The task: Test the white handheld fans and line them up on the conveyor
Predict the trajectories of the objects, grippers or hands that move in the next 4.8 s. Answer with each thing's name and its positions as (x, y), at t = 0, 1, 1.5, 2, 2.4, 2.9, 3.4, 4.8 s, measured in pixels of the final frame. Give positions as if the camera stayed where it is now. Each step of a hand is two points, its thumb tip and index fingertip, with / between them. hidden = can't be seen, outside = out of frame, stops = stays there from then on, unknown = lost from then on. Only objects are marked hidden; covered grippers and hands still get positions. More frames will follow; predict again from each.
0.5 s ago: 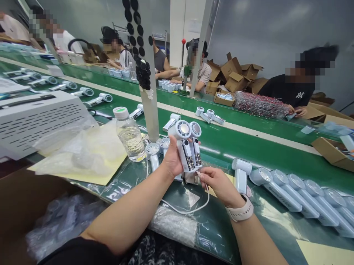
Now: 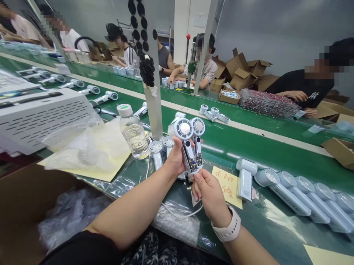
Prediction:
white handheld fan: (186, 144) (187, 146) (210, 157) (204, 146) (205, 147) (205, 147) (203, 147) (181, 167)
white handheld fan: (197, 141) (198, 140) (222, 147) (233, 153) (232, 154) (231, 155) (227, 157) (220, 168)
white charging cable: (177, 216) (177, 211) (179, 199) stops
left hand: (172, 136)/(192, 148) (171, 139)/(193, 149) (206, 157)/(211, 151) (209, 162)/(209, 147) (211, 162)/(211, 146) (210, 162)/(210, 148) (208, 156)/(207, 147) (183, 179)/(183, 169)
right hand: (194, 170)/(193, 182) (201, 165)/(200, 180) (215, 164)/(214, 153) (225, 164)/(223, 158) (229, 167)/(222, 159) (227, 168)/(221, 157) (229, 163)/(218, 157) (223, 169)/(213, 165)

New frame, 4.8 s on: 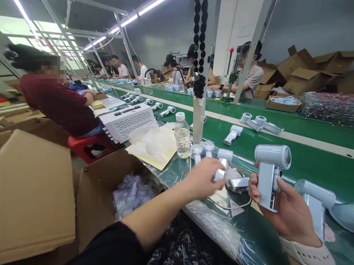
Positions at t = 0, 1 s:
white handheld fan: (269, 175) (259, 171)
left hand: (223, 178)/(223, 170) (161, 144)/(161, 146)
right hand: (273, 176)/(259, 170) (264, 172)/(252, 176)

